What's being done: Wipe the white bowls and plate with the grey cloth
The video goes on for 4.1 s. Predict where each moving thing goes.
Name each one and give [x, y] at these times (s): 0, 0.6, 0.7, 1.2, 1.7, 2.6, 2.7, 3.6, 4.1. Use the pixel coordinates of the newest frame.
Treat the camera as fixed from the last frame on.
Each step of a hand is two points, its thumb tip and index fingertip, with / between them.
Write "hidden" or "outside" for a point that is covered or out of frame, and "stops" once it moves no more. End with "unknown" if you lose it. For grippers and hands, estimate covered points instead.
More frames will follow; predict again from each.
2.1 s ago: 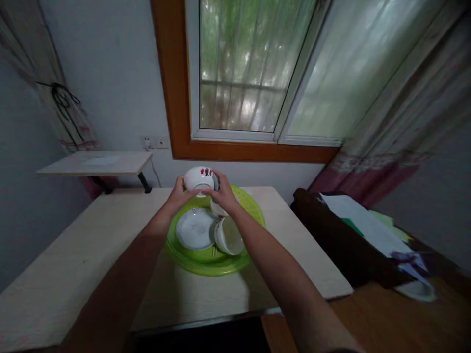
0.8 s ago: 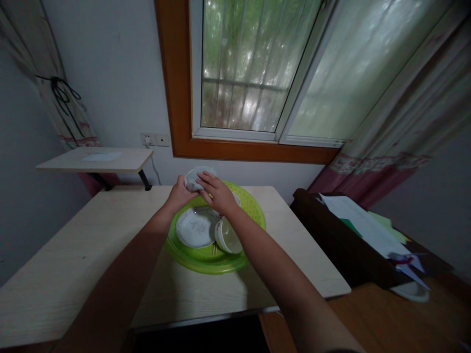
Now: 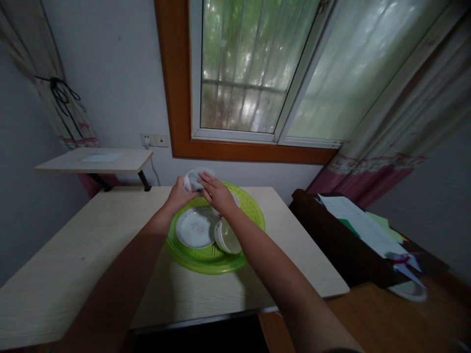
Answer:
grey cloth: [200, 178] [211, 178] [211, 178] [216, 189] [206, 179] [217, 184] [217, 184] [207, 178] [215, 194]
right hand: [202, 190]/[195, 181] [199, 192]/[194, 181] [199, 192]/[193, 180] [217, 179]/[211, 174] [198, 194]/[190, 184] [207, 192]/[213, 173] [207, 194]/[211, 173] [196, 198]/[186, 187] [217, 180]/[212, 176]

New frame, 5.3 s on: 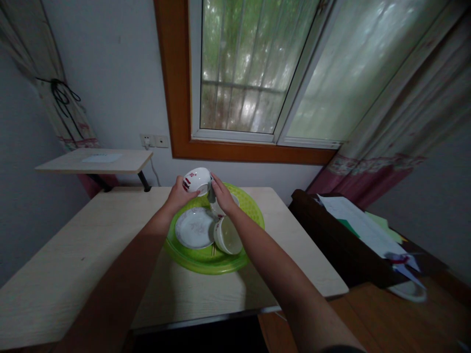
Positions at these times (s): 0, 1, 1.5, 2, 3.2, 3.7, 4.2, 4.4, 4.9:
grey cloth: [211, 193] [204, 175] [211, 190] [205, 183] [206, 196] [205, 193] [208, 199] stops
right hand: [213, 182]/[210, 173] [202, 192]/[191, 180] [211, 185]/[207, 175] [206, 187]/[201, 174] [204, 189]/[204, 175] [202, 188]/[200, 175] [213, 182]/[209, 176] [206, 186]/[201, 177] [211, 182]/[206, 174]

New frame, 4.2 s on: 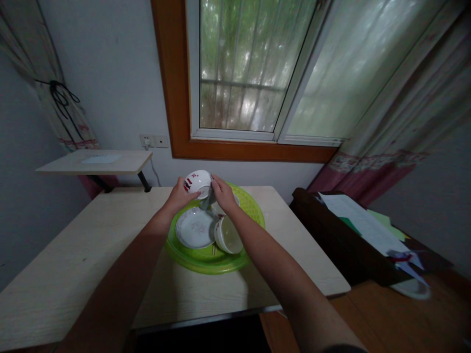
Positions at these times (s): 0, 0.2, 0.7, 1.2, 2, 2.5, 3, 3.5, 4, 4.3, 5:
grey cloth: [208, 198] [207, 197] [208, 200] [210, 206] [209, 205] [211, 206] [211, 202] [202, 183] [211, 204] [209, 198] [210, 205]
right hand: [213, 181]/[209, 175] [206, 186]/[201, 176] [210, 181]/[205, 174] [212, 182]/[207, 175] [212, 181]/[210, 172] [206, 187]/[213, 171] [205, 195]/[206, 173] [194, 198]/[188, 184] [216, 178]/[211, 172] [207, 185]/[204, 172] [215, 179]/[211, 172]

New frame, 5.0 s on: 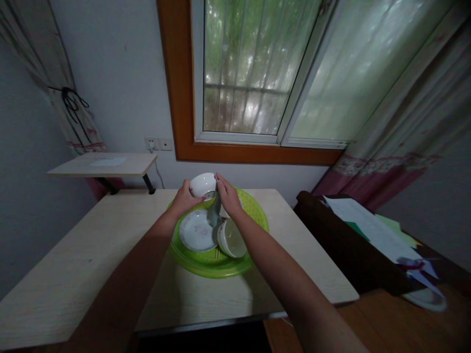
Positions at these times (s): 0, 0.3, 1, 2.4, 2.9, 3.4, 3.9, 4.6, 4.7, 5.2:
grey cloth: [214, 208] [213, 206] [211, 206] [209, 180] [214, 206] [211, 201] [210, 210] [206, 205] [207, 204] [210, 208]
right hand: [219, 181]/[214, 175] [215, 185]/[211, 174] [213, 185]/[214, 174] [202, 197]/[197, 183] [213, 186]/[209, 177] [208, 190]/[202, 180] [212, 186]/[208, 178] [203, 195]/[197, 184] [206, 192]/[200, 181] [214, 186]/[210, 179]

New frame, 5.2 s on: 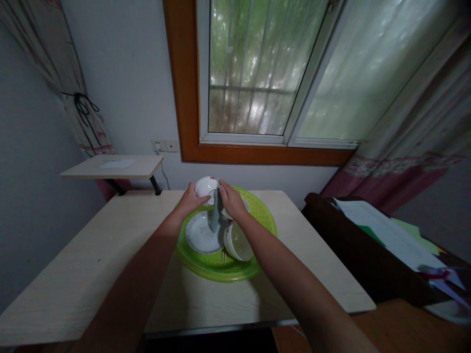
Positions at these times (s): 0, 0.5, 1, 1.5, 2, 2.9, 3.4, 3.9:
white bowl with red pattern: [206, 189] [205, 189] [205, 191] [206, 192] [204, 195] [200, 201] [201, 197] [200, 202]
grey cloth: [216, 210] [217, 207] [214, 211] [218, 208] [212, 213] [210, 214] [206, 216] [208, 213]
right hand: [220, 188]/[216, 180] [213, 193]/[208, 183] [214, 192]/[209, 182] [223, 185]/[217, 179] [213, 193]/[206, 184] [207, 199]/[200, 187] [218, 189]/[211, 185] [207, 199]/[198, 189]

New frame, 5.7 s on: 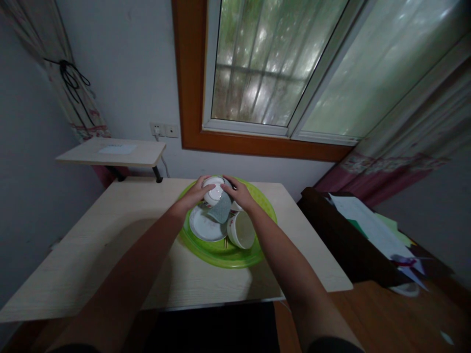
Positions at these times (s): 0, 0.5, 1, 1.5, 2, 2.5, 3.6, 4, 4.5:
white bowl with red pattern: [213, 190] [213, 190] [208, 189] [202, 189] [204, 191] [210, 192] [204, 200] [202, 204] [201, 205]
grey cloth: [221, 207] [221, 206] [210, 206] [209, 207] [213, 204] [231, 209] [217, 192] [213, 197] [211, 201]
left hand: [215, 185]/[212, 177] [214, 184]/[213, 180] [202, 174]/[205, 177] [198, 174]/[198, 176] [200, 176]/[199, 176] [204, 176]/[203, 177] [204, 182]/[201, 184] stops
right hand: [222, 186]/[222, 176] [222, 184]/[221, 177] [217, 184]/[216, 178] [218, 183]/[213, 177] [224, 192]/[220, 183] [238, 198]/[244, 201] [220, 209]/[213, 198] [216, 217]/[208, 202] [217, 221]/[208, 207]

